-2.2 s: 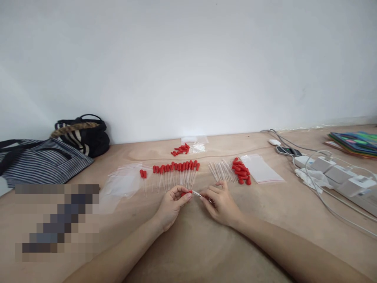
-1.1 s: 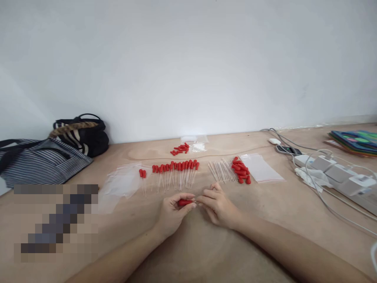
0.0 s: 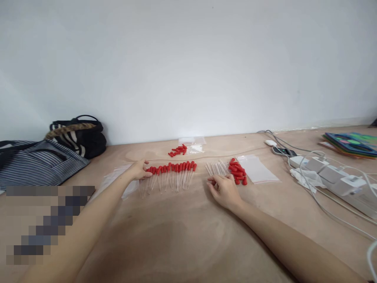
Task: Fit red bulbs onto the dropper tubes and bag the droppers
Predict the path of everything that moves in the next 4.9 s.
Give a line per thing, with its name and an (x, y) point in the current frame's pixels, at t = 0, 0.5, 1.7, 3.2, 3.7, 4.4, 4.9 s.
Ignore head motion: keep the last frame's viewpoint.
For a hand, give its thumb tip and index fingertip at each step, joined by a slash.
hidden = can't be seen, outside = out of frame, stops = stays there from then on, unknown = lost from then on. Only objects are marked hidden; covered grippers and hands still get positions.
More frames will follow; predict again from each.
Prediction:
red rubber bulb: (151, 178) (141, 175) stops
red rubber bulb: hidden hidden hidden (206, 196) (206, 197) (204, 196) (197, 184)
clear dropper tube: hidden hidden hidden (195, 197) (195, 198) (194, 198) (186, 191)
left hand: (152, 174)/(150, 164) (168, 190)/(169, 191) (211, 171)/(206, 165) (190, 200)/(199, 195) (192, 201)/(199, 196) (192, 201)/(198, 200) (187, 194)/(192, 191)
right hand: (210, 183)/(209, 183) (233, 166)/(235, 165) (237, 161)/(237, 163) (201, 199)/(200, 199) (199, 200)/(196, 201) (198, 199)/(195, 200) (211, 181)/(206, 179)

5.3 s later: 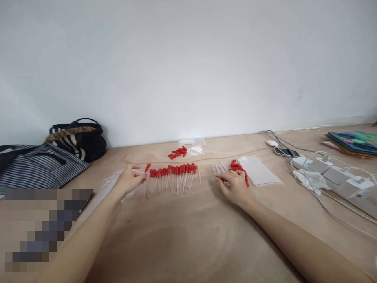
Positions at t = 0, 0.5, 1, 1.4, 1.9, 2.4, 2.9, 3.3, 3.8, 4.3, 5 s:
red rubber bulb: hidden hidden hidden hidden (229, 172) (204, 197) (205, 200) (205, 201) (205, 201) (206, 200) (159, 173)
left hand: (148, 176)/(143, 170) (154, 177)/(153, 177) (199, 173)/(198, 172) (196, 173)/(197, 172) (182, 201)/(189, 200) (184, 202)/(192, 201) (189, 203)/(195, 201) (189, 205)/(195, 204) (192, 203)/(198, 205) (192, 203)/(198, 204) (160, 179)/(162, 172)
right hand: (218, 179)/(215, 180) (221, 178)/(220, 180) (239, 165)/(240, 168) (233, 171)/(233, 170) (222, 175)/(221, 174) (202, 199)/(199, 200) (202, 202)/(200, 203) (201, 205)/(200, 205) (199, 205)/(197, 205) (200, 204)/(200, 203) (218, 176)/(218, 179)

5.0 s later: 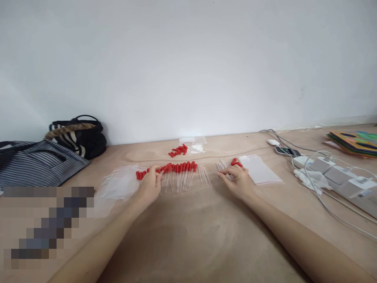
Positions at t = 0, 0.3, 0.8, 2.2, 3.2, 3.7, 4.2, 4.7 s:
red rubber bulb: hidden hidden hidden (239, 167) (209, 192) (210, 194) (211, 197) (212, 197)
left hand: (160, 176)/(162, 170) (153, 178)/(156, 175) (169, 177)/(170, 178) (210, 176)/(206, 175) (189, 196)/(192, 198) (188, 199)/(195, 196) (188, 200)/(195, 199) (190, 202)/(198, 202)
right hand: (218, 174)/(218, 178) (224, 170)/(224, 174) (239, 166)/(240, 167) (232, 166)/(234, 169) (208, 194)/(205, 194) (207, 197)/(205, 197) (206, 200)/(205, 200) (205, 201)/(204, 200)

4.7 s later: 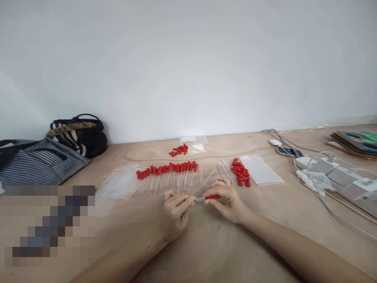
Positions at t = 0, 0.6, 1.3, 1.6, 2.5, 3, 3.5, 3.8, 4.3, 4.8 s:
red rubber bulb: hidden hidden hidden hidden (244, 174) (210, 189) (203, 197) (204, 197) (205, 200) (204, 202)
clear dropper tube: hidden hidden hidden hidden (209, 190) (191, 196) (192, 199) (194, 199) (195, 201) (195, 202)
left hand: (191, 202)/(199, 202) (192, 201)/(199, 201) (154, 177)/(151, 179) (158, 177)/(156, 178) (203, 187)/(203, 192) (184, 198)/(193, 197) (188, 199)/(194, 200) (190, 200)/(195, 199) (190, 202)/(197, 201) (191, 204)/(197, 203)
right hand: (206, 202)/(205, 200) (203, 205)/(198, 194) (227, 173)/(225, 171) (230, 170)/(228, 171) (244, 178)/(241, 179) (212, 190)/(209, 189) (202, 200)/(198, 199) (202, 199)/(200, 201) (200, 203)/(201, 204) (199, 207)/(201, 207)

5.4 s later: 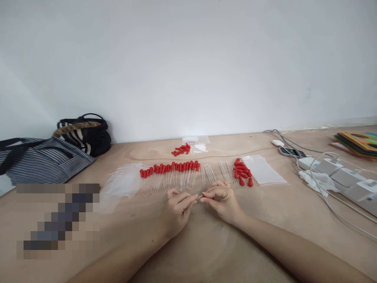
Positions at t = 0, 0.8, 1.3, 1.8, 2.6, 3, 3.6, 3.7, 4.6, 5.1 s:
red rubber bulb: hidden hidden hidden hidden hidden hidden (239, 168) (239, 168) (207, 194) (207, 197)
left hand: (194, 200)/(200, 199) (195, 203)/(200, 204) (197, 203)/(202, 205) (192, 198)/(196, 199) (169, 169)/(168, 169) (203, 171)/(198, 172) (204, 168)/(199, 172) (204, 169)/(199, 175) (188, 196)/(195, 197) (193, 198)/(196, 199)
right hand: (200, 199)/(201, 201) (202, 207)/(199, 200) (200, 210)/(203, 204) (205, 203)/(201, 190) (241, 167)/(240, 169) (238, 168)/(238, 170) (238, 168)/(235, 170) (238, 168)/(236, 169) (204, 198)/(202, 197) (203, 201)/(204, 201)

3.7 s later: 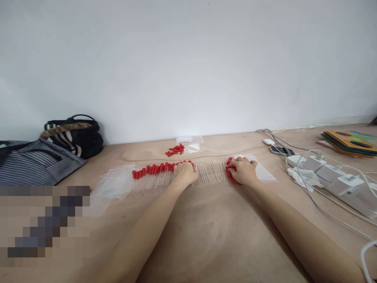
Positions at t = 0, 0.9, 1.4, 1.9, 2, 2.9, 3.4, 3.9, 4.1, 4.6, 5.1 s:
red rubber bulb: (232, 167) (200, 194) (199, 197) (201, 198) (201, 198) (191, 186) (163, 165) hidden hidden hidden hidden
clear dropper tube: hidden (188, 195) (189, 198) (190, 199) (190, 199) (182, 189) hidden hidden hidden hidden hidden
red rubber bulb: hidden hidden hidden hidden hidden hidden hidden hidden (234, 169) (231, 168) (203, 191)
clear dropper tube: hidden hidden hidden hidden hidden hidden hidden hidden hidden (197, 169) (189, 193)
left hand: (197, 169)/(193, 175) (181, 196)/(187, 197) (185, 198)/(189, 199) (187, 200)/(191, 201) (187, 200)/(191, 201) (180, 190)/(182, 190) (166, 174)/(167, 170) (191, 170)/(189, 172) (196, 168)/(192, 170) (194, 172)/(193, 174) (182, 194)/(187, 196)
right hand: (231, 167)/(228, 168) (196, 197)/(195, 197) (196, 201)/(196, 201) (194, 203)/(196, 204) (194, 203)/(194, 203) (197, 197)/(193, 186) (219, 173)/(218, 171) (231, 167)/(233, 170) (228, 170)/(232, 174) (228, 168)/(229, 174) (201, 194)/(200, 192)

